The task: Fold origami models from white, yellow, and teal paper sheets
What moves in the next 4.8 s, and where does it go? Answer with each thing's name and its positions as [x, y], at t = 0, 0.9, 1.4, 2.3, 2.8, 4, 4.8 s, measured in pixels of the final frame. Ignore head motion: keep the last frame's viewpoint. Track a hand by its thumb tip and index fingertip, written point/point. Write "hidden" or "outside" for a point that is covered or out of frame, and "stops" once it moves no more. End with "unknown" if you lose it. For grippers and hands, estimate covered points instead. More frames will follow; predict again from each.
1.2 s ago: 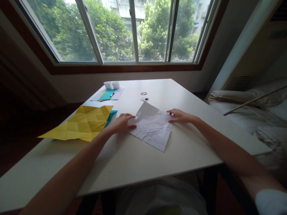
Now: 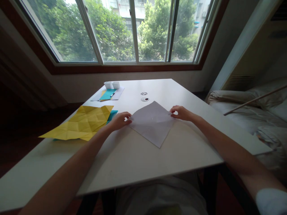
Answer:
white origami paper sheet: [153, 122] [153, 127] [153, 129] [151, 129] [149, 130] [153, 127] [154, 112]
left hand: [132, 121]/[131, 120] [128, 121]/[135, 121] [152, 130]/[154, 122] [140, 127]/[134, 117] unknown
right hand: [171, 116]/[171, 116] [174, 118]/[168, 119] [159, 125]/[154, 119] [165, 131]/[162, 116] [165, 128]/[160, 124] [164, 119]/[160, 116] [167, 107]/[165, 102]

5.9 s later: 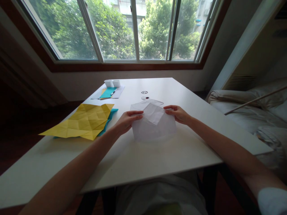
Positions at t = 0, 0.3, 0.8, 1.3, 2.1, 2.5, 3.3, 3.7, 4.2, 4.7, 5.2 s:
white origami paper sheet: [153, 120] [153, 121] [151, 122] [155, 121] [150, 120] [152, 117] [155, 122] [155, 128] [155, 128] [158, 126] [158, 126]
left hand: [144, 116]/[143, 113] [144, 116]/[143, 111] [144, 115]/[143, 112] [145, 115]/[145, 113] [143, 108]/[141, 108] [146, 109]/[144, 109] [150, 117]/[150, 114] [149, 126]/[153, 123] [147, 128]/[152, 125] [151, 132]/[156, 130] [154, 130]/[158, 126]
right hand: [166, 111]/[164, 108] [165, 114]/[162, 109] [163, 114]/[159, 109] [170, 106]/[166, 101] [166, 114]/[158, 109] [161, 117]/[158, 114] [161, 115]/[158, 107] [161, 124]/[157, 121] [164, 129]/[158, 124] [163, 121]/[160, 122] [163, 124]/[160, 122]

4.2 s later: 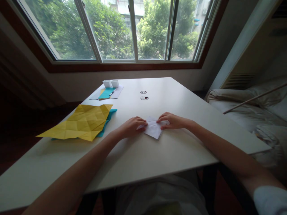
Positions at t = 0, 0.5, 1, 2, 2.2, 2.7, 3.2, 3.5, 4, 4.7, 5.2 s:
left hand: [145, 128]/[150, 126] [149, 132]/[154, 130] [152, 131]/[156, 126] [149, 129]/[153, 125] [148, 130]/[157, 128] [147, 130]/[157, 129] [145, 125]/[150, 122] [142, 126]/[149, 126] [149, 131]/[154, 126] [150, 132]/[154, 127] [152, 130]/[153, 128]
right hand: [161, 129]/[156, 124] [160, 121]/[158, 123] [161, 124]/[158, 122] [160, 129]/[156, 131] [160, 127]/[158, 127] [153, 116]/[154, 115] [157, 127]/[153, 125] [161, 122]/[155, 124] [168, 124]/[158, 123] [165, 123]/[161, 124] [158, 121]/[157, 121]

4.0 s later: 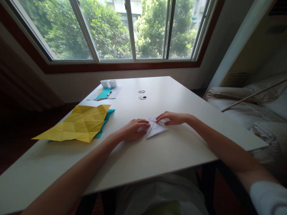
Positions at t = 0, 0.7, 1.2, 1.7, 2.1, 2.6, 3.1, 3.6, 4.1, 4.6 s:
white origami paper sheet: [154, 127] [154, 127] [154, 126] [153, 128] [151, 126] [151, 124] [151, 120] [153, 121] [154, 121] [155, 121]
left hand: [146, 131]/[152, 126] [147, 132]/[151, 127] [149, 130]/[151, 128] [148, 127]/[148, 126] [147, 124]/[144, 120] [148, 120]/[146, 114] [145, 125]/[147, 125] [152, 136]/[156, 127] [152, 132]/[154, 125] [152, 132]/[153, 125]
right hand: [166, 124]/[156, 123] [162, 123]/[159, 124] [156, 120]/[155, 121] [155, 128]/[153, 123] [155, 124]/[155, 117] [155, 122]/[153, 114] [157, 121]/[154, 123] [159, 123]/[156, 120] [157, 120]/[160, 117] [158, 117]/[159, 115]

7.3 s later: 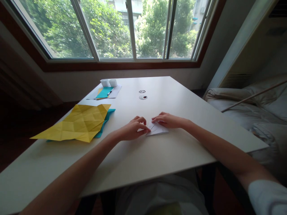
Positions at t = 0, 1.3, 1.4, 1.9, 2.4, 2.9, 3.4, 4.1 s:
left hand: [147, 131]/[150, 133] [146, 127]/[149, 122] [146, 127]/[149, 122] [152, 131]/[152, 125] [151, 131]/[151, 125] [149, 127]/[150, 127] [149, 128]/[150, 128] [145, 121]/[145, 118]
right hand: [159, 123]/[152, 124] [163, 123]/[156, 121] [161, 123]/[156, 122] [156, 121]/[156, 118] [155, 136]/[152, 123] [156, 126]/[155, 126] [157, 126]/[155, 126] [155, 121]/[153, 115]

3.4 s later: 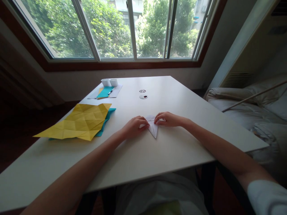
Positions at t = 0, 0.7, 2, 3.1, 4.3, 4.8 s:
left hand: [149, 126]/[151, 127] [145, 120]/[146, 117] [145, 125]/[148, 122] [144, 121]/[147, 121] [142, 128]/[144, 125] [143, 129]/[145, 123]
right hand: [157, 125]/[155, 125] [155, 120]/[153, 114] [156, 124]/[153, 122] [155, 126]/[152, 126] [161, 130]/[160, 123] [161, 126]/[158, 122]

